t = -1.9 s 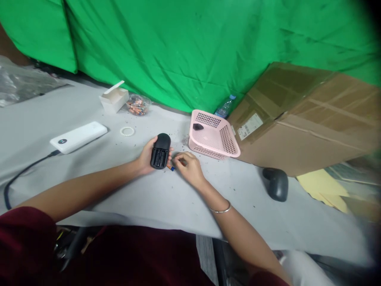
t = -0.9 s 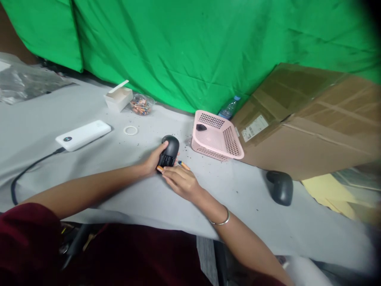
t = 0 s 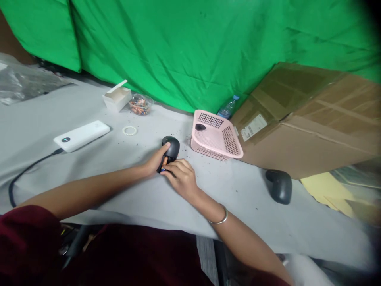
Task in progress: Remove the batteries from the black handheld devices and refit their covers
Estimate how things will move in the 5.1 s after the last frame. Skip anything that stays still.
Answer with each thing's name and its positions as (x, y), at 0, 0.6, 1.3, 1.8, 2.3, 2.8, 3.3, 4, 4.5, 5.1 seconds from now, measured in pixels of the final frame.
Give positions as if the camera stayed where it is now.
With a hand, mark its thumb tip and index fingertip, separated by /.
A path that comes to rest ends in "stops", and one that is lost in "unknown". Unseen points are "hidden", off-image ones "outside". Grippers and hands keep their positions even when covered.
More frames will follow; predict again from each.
orange and blue battery: hidden hidden hidden (180, 162) (173, 160) (168, 165) (168, 164) hidden hidden hidden
right hand: (162, 172)/(163, 168) (164, 170)/(162, 167) (171, 166)/(167, 163) (181, 164)/(180, 161) (176, 160)/(178, 154) (172, 160)/(172, 163) (170, 160)/(171, 164) (169, 169)/(169, 170) (169, 170)/(170, 173) (168, 171)/(166, 172)

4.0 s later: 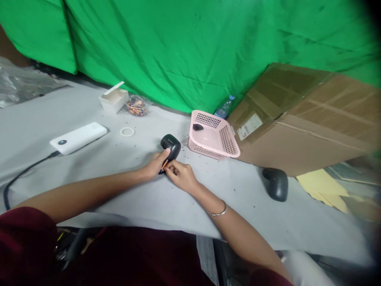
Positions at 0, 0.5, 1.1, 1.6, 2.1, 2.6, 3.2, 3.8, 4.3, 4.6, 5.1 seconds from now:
black handheld lint remover: (170, 150) (172, 148) (171, 147) (167, 149) (173, 150) (175, 150) (163, 147) (164, 150) (179, 155) stops
orange and blue battery: hidden hidden hidden (162, 161) hidden hidden (153, 158) (153, 160) hidden hidden hidden
orange and blue battery: hidden hidden hidden (165, 161) hidden hidden (155, 161) (155, 162) hidden hidden hidden
right hand: (167, 169)/(166, 170) (167, 170)/(168, 173) (166, 171)/(164, 172) (165, 172)/(164, 173) (165, 172)/(166, 175) (165, 173)/(165, 176) (163, 175)/(162, 177) (167, 169)/(165, 170) (180, 157)/(186, 143) (177, 156)/(182, 144) (178, 153)/(179, 147)

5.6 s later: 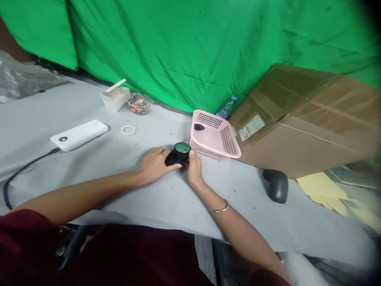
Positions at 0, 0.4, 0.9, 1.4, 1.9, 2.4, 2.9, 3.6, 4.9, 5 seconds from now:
black handheld lint remover: (179, 156) (178, 154) (178, 155) (177, 150) (166, 152) (168, 149) (168, 150) (166, 148) stops
orange and blue battery: hidden hidden hidden hidden (161, 160) (163, 159) (164, 160) (168, 155) (163, 153) (162, 152)
orange and blue battery: hidden hidden hidden hidden (165, 161) (166, 163) (167, 157) hidden (167, 152) (166, 153)
left hand: (180, 164)/(172, 154) (177, 165)/(174, 145) (177, 164)/(175, 145) (177, 160)/(174, 144) (164, 142)/(177, 152) (164, 141)/(169, 153) (165, 139)/(171, 155) (167, 142)/(177, 148) (162, 140)/(169, 148) (161, 138)/(170, 147)
right hand: (192, 150)/(182, 149) (184, 155)/(183, 143) (182, 157)/(182, 146) (184, 155)/(184, 143) (171, 162)/(171, 157) (165, 166)/(162, 158) (164, 169)/(162, 160) (170, 160)/(168, 155) (163, 158)/(163, 158) (163, 161)/(162, 158)

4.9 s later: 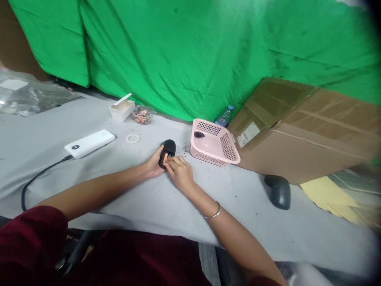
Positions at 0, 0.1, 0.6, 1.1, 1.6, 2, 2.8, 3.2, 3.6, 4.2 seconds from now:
orange and blue battery: (168, 158) (168, 159) (170, 162) (168, 164) (168, 165) (167, 166) (168, 166) (168, 167) hidden hidden
left hand: (164, 147)/(171, 154) (164, 146)/(171, 154) (166, 148)/(177, 156) (166, 149)/(177, 155) (167, 150)/(177, 158) (167, 149)/(178, 159) (167, 149)/(178, 161) (167, 149)/(175, 160) (166, 150)/(171, 157) unknown
right hand: (165, 164)/(165, 164) (166, 167)/(164, 164) (168, 173)/(163, 170) (168, 177)/(162, 174) (167, 178)/(161, 175) (166, 179)/(161, 176) (166, 179)/(161, 176) (170, 171)/(166, 168) (168, 170)/(165, 163) (171, 169)/(169, 161)

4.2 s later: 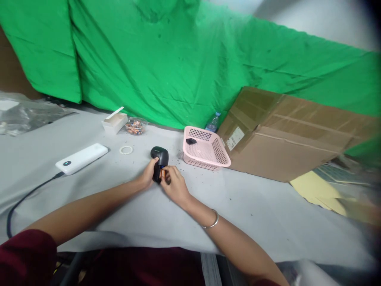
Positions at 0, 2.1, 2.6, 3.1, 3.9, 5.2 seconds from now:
orange and blue battery: hidden (177, 168) (169, 177) (169, 177) (169, 177) hidden
black battery cover: (191, 141) (191, 141) (190, 138) (193, 136) (179, 173) (158, 175)
right hand: (164, 177)/(162, 170) (174, 170)/(175, 163) (192, 138)/(189, 137) (196, 138)/(194, 135) (180, 180)/(176, 165) (157, 187)/(159, 167)

